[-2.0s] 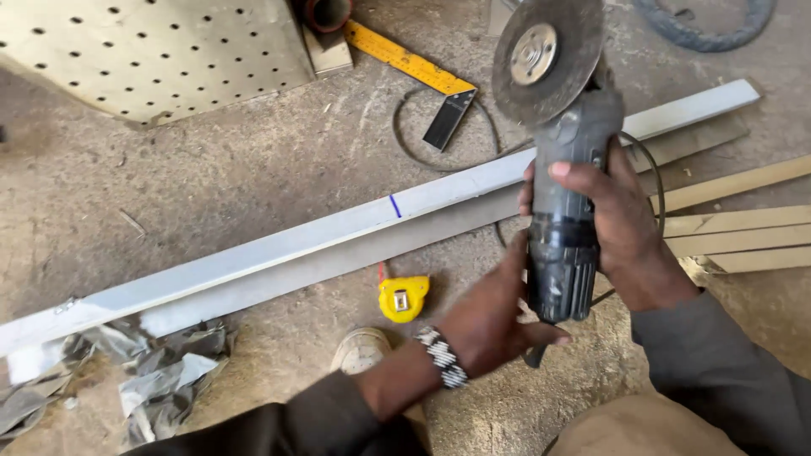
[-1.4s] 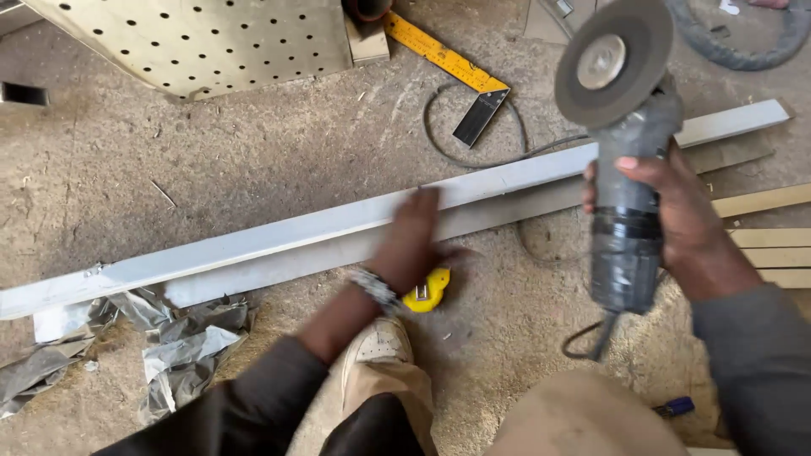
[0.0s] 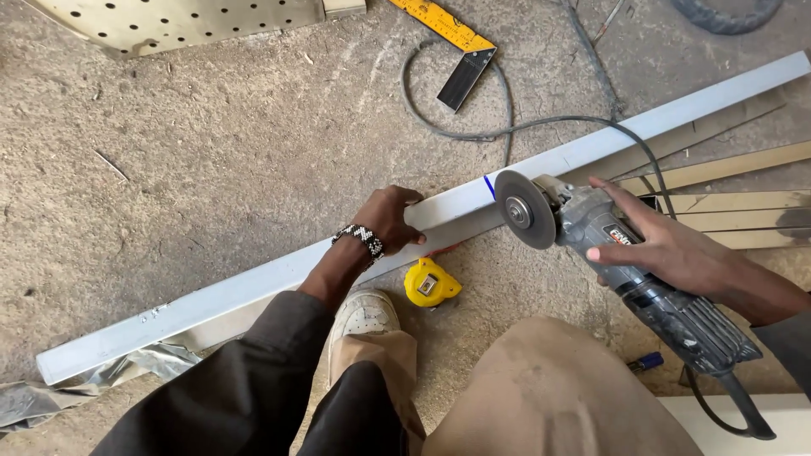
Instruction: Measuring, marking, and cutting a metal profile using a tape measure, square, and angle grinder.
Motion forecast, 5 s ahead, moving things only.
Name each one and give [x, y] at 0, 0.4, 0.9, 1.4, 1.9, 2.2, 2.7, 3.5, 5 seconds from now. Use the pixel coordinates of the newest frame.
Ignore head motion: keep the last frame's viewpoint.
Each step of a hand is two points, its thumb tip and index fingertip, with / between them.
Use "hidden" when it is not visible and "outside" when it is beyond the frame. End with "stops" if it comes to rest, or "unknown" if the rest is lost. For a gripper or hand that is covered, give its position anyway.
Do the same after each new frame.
grey angle grinder: [617, 260] [615, 257] [604, 246] [599, 242] [599, 260] [597, 265] [591, 273] [638, 279] [608, 274]
long white metal profile: [424, 222] [421, 223] [414, 219] [409, 220] [408, 221] [404, 223] [406, 221] [413, 227] [409, 199]
left hand: [425, 244]/[422, 199] [425, 244]/[421, 199] [423, 243]/[421, 199] [424, 242]/[422, 203] [426, 239]/[422, 201] [425, 239]/[424, 201] [428, 239]/[424, 198] [436, 231]/[429, 200] [420, 217]/[425, 192]
right hand: [592, 253]/[592, 175] [590, 252]/[590, 176] [578, 240]/[585, 169] [571, 237]/[584, 167] [569, 258]/[580, 182] [569, 259]/[578, 191] [564, 266]/[578, 195] [612, 266]/[622, 185] [585, 272]/[608, 200]

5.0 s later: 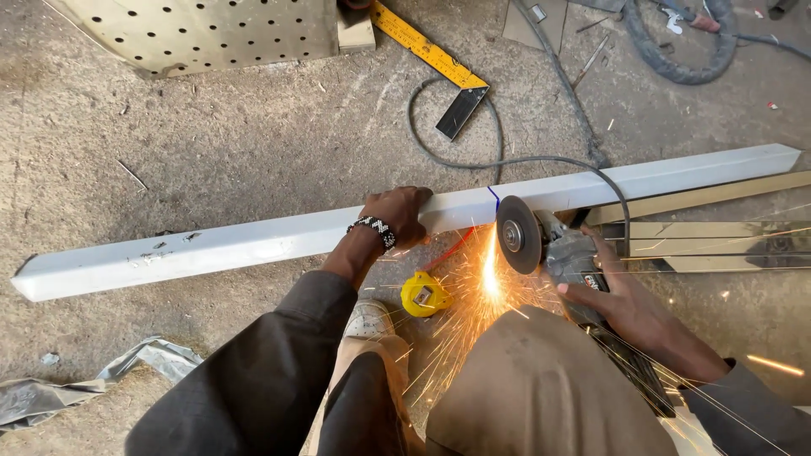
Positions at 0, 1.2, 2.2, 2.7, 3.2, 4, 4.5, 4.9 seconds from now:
grey angle grinder: [583, 289] [589, 276] [587, 276] [603, 285] [617, 266] [593, 255] [587, 234] [581, 221]
left hand: [418, 235]/[423, 212] [421, 239]/[428, 211] [416, 231]/[427, 210] [421, 241]/[427, 215] [427, 225]/[433, 193] [414, 222]/[419, 199] stops
right hand: [563, 286]/[583, 225] [569, 271]/[585, 208] [567, 272]/[587, 208] [591, 282]/[604, 217] [599, 260]/[609, 188] [572, 246]/[584, 183] [566, 225]/[583, 167] [559, 214]/[574, 153]

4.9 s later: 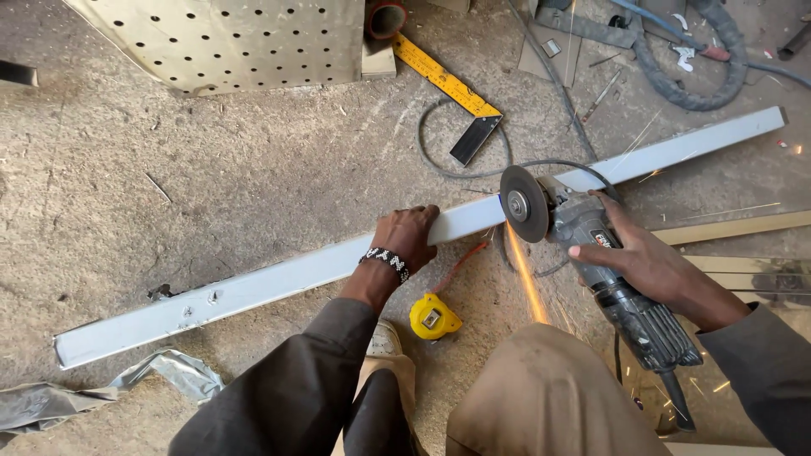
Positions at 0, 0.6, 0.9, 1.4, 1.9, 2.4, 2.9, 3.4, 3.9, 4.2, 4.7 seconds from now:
grey angle grinder: [596, 253] [590, 243] [596, 252] [599, 269] [587, 237] [597, 264] [596, 271] [630, 304] [607, 314] [600, 302] [596, 291]
left hand: [429, 247]/[432, 223] [430, 247]/[433, 224] [429, 246]/[434, 223] [433, 245]/[434, 220] [431, 246]/[434, 223] [432, 247]/[434, 224] [428, 249]/[435, 227] [441, 275]/[426, 219] [436, 267]/[432, 218] stops
right hand: [574, 246]/[590, 186] [568, 232]/[579, 176] [572, 246]/[593, 184] [575, 259]/[587, 205] [562, 231]/[584, 168] [571, 255]/[589, 197] [571, 262]/[589, 206] [611, 299]/[626, 235] [588, 308]/[601, 247] [581, 297]/[594, 240] [577, 285]/[589, 230]

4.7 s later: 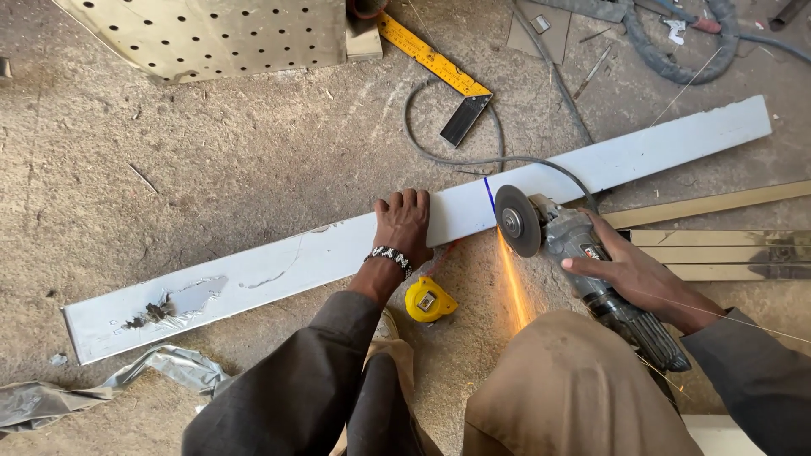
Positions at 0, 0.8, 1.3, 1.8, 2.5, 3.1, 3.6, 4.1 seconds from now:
grey angle grinder: [587, 266] [579, 247] [582, 266] [578, 251] [569, 229] [579, 258] [575, 242] [571, 244]
right hand: [567, 260]/[579, 205] [557, 243]/[569, 186] [560, 263]/[577, 203] [554, 243]/[565, 187] [549, 225]/[567, 171] [556, 256]/[572, 203] [552, 237]/[570, 180] [548, 239]/[565, 186]

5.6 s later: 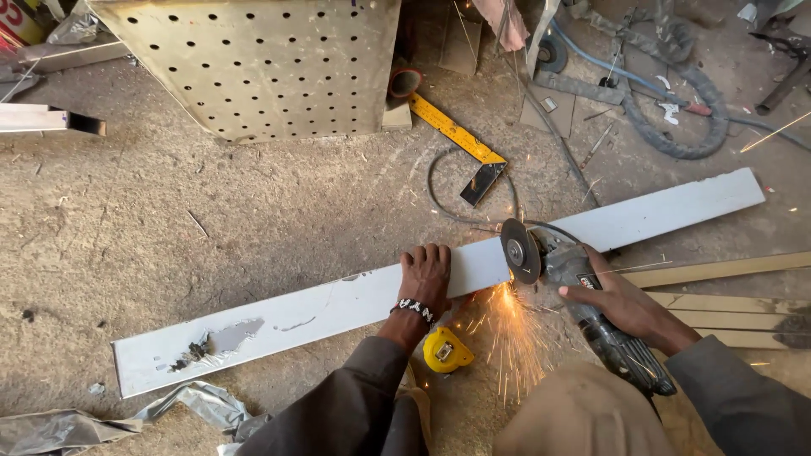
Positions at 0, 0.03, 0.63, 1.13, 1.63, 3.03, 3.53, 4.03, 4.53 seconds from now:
grey angle grinder: [583, 291] [583, 289] [581, 286] [576, 293] [590, 280] [503, 240] [523, 265] [527, 267] [536, 292]
long white metal profile: [441, 274] [441, 273] [440, 270] [316, 315] [254, 323] [263, 347] stops
left hand: [449, 300]/[441, 254] [448, 301]/[441, 254] [449, 303]/[441, 258] [445, 303]/[441, 259] [375, 274]/[382, 245] [359, 281]/[339, 256] [346, 280]/[332, 253] [345, 282]/[331, 253] [341, 286]/[330, 256]
right hand: [561, 284]/[572, 237] [562, 282]/[568, 237] [553, 284]/[573, 238] [548, 286]/[569, 241] [582, 274]/[581, 232] [509, 267]/[482, 197] [527, 300]/[513, 230] [519, 290]/[518, 212] [523, 305]/[532, 232]

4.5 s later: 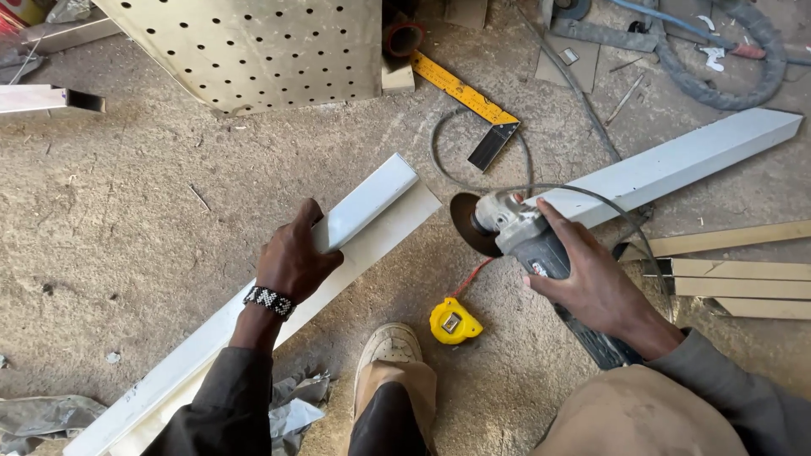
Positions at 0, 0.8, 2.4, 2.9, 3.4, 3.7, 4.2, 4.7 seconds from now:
grey angle grinder: [542, 260] [545, 269] [768, 281] [748, 256] [731, 271] [696, 265] [745, 295] [691, 286]
long white metal profile: [251, 313] [250, 314] [370, 196] stops
shorter white metal profile piece: [661, 171] [661, 171] [546, 240] [533, 206] [519, 169] [510, 145] [577, 80] [587, 95]
left hand: [337, 259]/[325, 228] [338, 259]/[325, 230] [438, 282]/[441, 273] unknown
right hand: [527, 275]/[538, 195] [524, 277]/[537, 207] [763, 273]/[773, 226] [745, 250]/[757, 202] [728, 261]/[739, 218] [692, 263]/[701, 217] [714, 328]/[780, 243] [679, 337]/[702, 258]

